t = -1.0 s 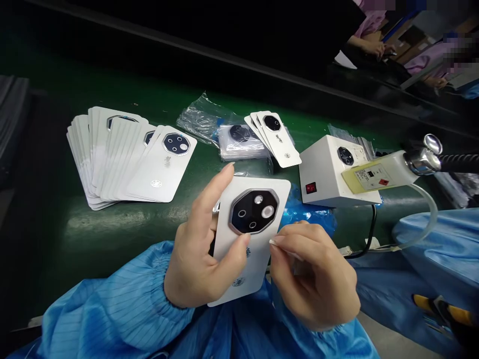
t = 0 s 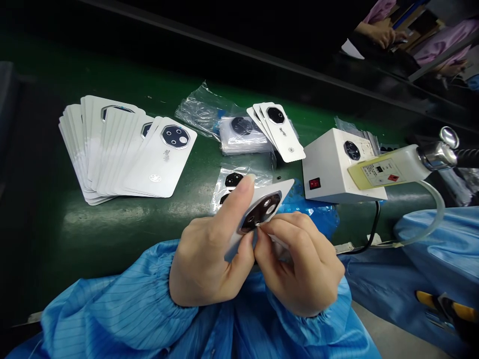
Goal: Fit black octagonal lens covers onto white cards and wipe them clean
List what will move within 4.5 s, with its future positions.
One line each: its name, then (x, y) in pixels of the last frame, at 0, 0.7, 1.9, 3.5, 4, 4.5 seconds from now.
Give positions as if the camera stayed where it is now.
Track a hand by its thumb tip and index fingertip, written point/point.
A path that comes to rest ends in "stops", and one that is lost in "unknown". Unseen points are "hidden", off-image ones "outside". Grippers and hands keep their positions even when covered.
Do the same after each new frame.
white card with octagonal camera ring: (253, 223) (249, 245) (254, 240) (247, 250) (245, 230) (241, 227)
small white cleaning wipe: (271, 239) (285, 246) (401, 203) (467, 176) (268, 230) (265, 228)
left hand: (244, 237)/(240, 189) (247, 237)/(240, 159) (261, 221)/(233, 164) (251, 215)/(226, 163) (245, 224)/(220, 165) (243, 220)/(230, 163)
right hand: (262, 228)/(258, 231) (274, 240)/(277, 245) (390, 189)/(385, 192) (444, 161)/(428, 161) (259, 217)/(254, 221) (256, 216)/(249, 217)

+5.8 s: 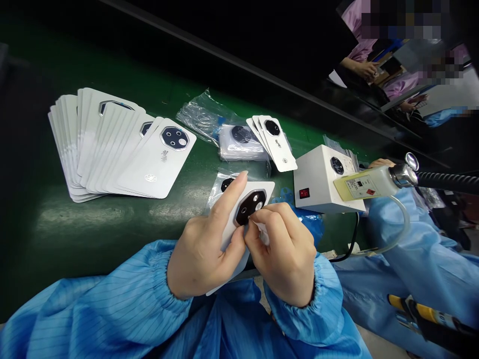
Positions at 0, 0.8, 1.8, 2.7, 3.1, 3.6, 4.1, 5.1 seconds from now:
white card with octagonal camera ring: (239, 231) (243, 240) (247, 240) (245, 239) (245, 228) (250, 216) (250, 216) (248, 223)
small white cleaning wipe: (261, 232) (272, 237) (287, 251) (287, 255) (270, 242) (266, 238) (263, 237) (267, 240)
left hand: (240, 225)/(251, 171) (241, 228)/(239, 168) (238, 237)/(232, 161) (240, 238)/(238, 168) (242, 236)/(251, 176) (242, 234)/(256, 186) (243, 234)/(257, 187) (243, 238)/(258, 183)
right hand: (255, 220)/(248, 224) (262, 223)/(258, 227) (271, 238)/(277, 241) (269, 237)/(271, 239) (258, 227)/(252, 228) (256, 223)/(249, 228) (257, 225)/(250, 229) (257, 228)/(251, 229)

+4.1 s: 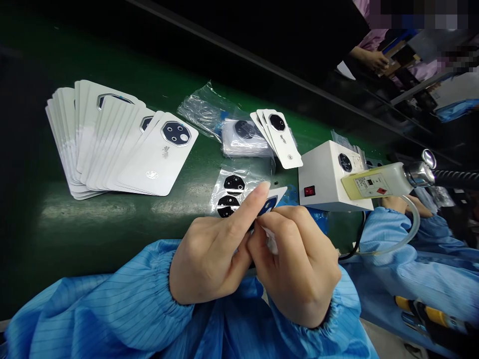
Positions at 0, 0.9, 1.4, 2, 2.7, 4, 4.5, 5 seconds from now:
white card with octagonal camera ring: (256, 217) (253, 225) (254, 263) (250, 253) (246, 226) (251, 249) (253, 259) (246, 245)
small white cleaning wipe: (269, 239) (274, 243) (307, 264) (285, 256) (266, 239) (311, 251) (295, 251) (280, 251)
left hand: (247, 235)/(265, 188) (248, 239)/(266, 183) (244, 257)/(238, 168) (249, 253)/(247, 171) (244, 237)/(266, 177) (246, 242)/(248, 169) (244, 248)/(245, 167) (242, 244)/(244, 172)
right hand: (262, 226)/(255, 230) (262, 230)/(257, 231) (284, 255)/(290, 263) (272, 239)/(273, 241) (260, 231)/(251, 234) (282, 228)/(285, 234) unknown

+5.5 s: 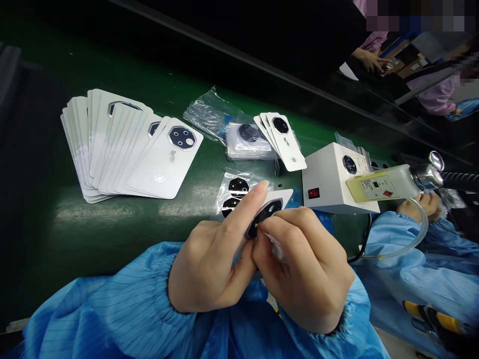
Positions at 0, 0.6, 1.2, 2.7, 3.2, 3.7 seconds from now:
white card with octagonal camera ring: (253, 229) (250, 239) (264, 271) (261, 260) (261, 270) (261, 262)
small white cleaning wipe: (275, 246) (274, 244) (313, 261) hidden (308, 264) (310, 262)
left hand: (251, 240)/(262, 186) (253, 245)/(265, 181) (257, 258)/(249, 178) (250, 247)/(251, 178) (255, 264)/(246, 181) (253, 261)/(250, 179)
right hand: (267, 230)/(257, 234) (266, 233)/(257, 234) (306, 248)/(309, 259) unknown

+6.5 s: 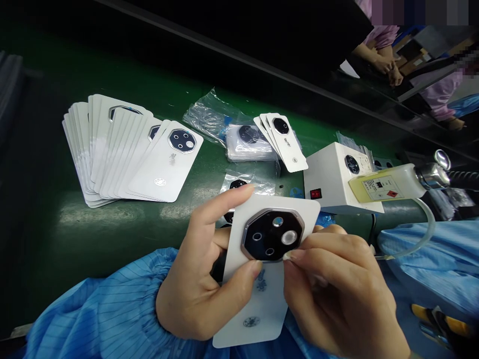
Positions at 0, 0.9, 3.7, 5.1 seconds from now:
white card with octagonal camera ring: (263, 267) (255, 236) (241, 242) (239, 251)
small white cleaning wipe: hidden (277, 248) (291, 239) (291, 239)
left hand: (258, 265)/(252, 185) (252, 245)/(268, 186) (229, 233)/(210, 162) (232, 242)/(202, 161)

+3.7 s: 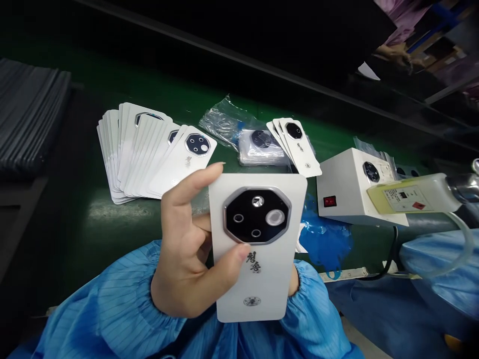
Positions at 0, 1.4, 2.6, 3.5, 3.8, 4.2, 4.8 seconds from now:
white card with octagonal camera ring: (255, 247) (254, 256) (248, 262) (256, 271) stops
left hand: (242, 237)/(227, 167) (245, 246)/(222, 167) (250, 248)/(233, 170) (254, 230)/(265, 186) (255, 232)/(268, 188) (253, 230)/(264, 189) (254, 233)/(265, 192)

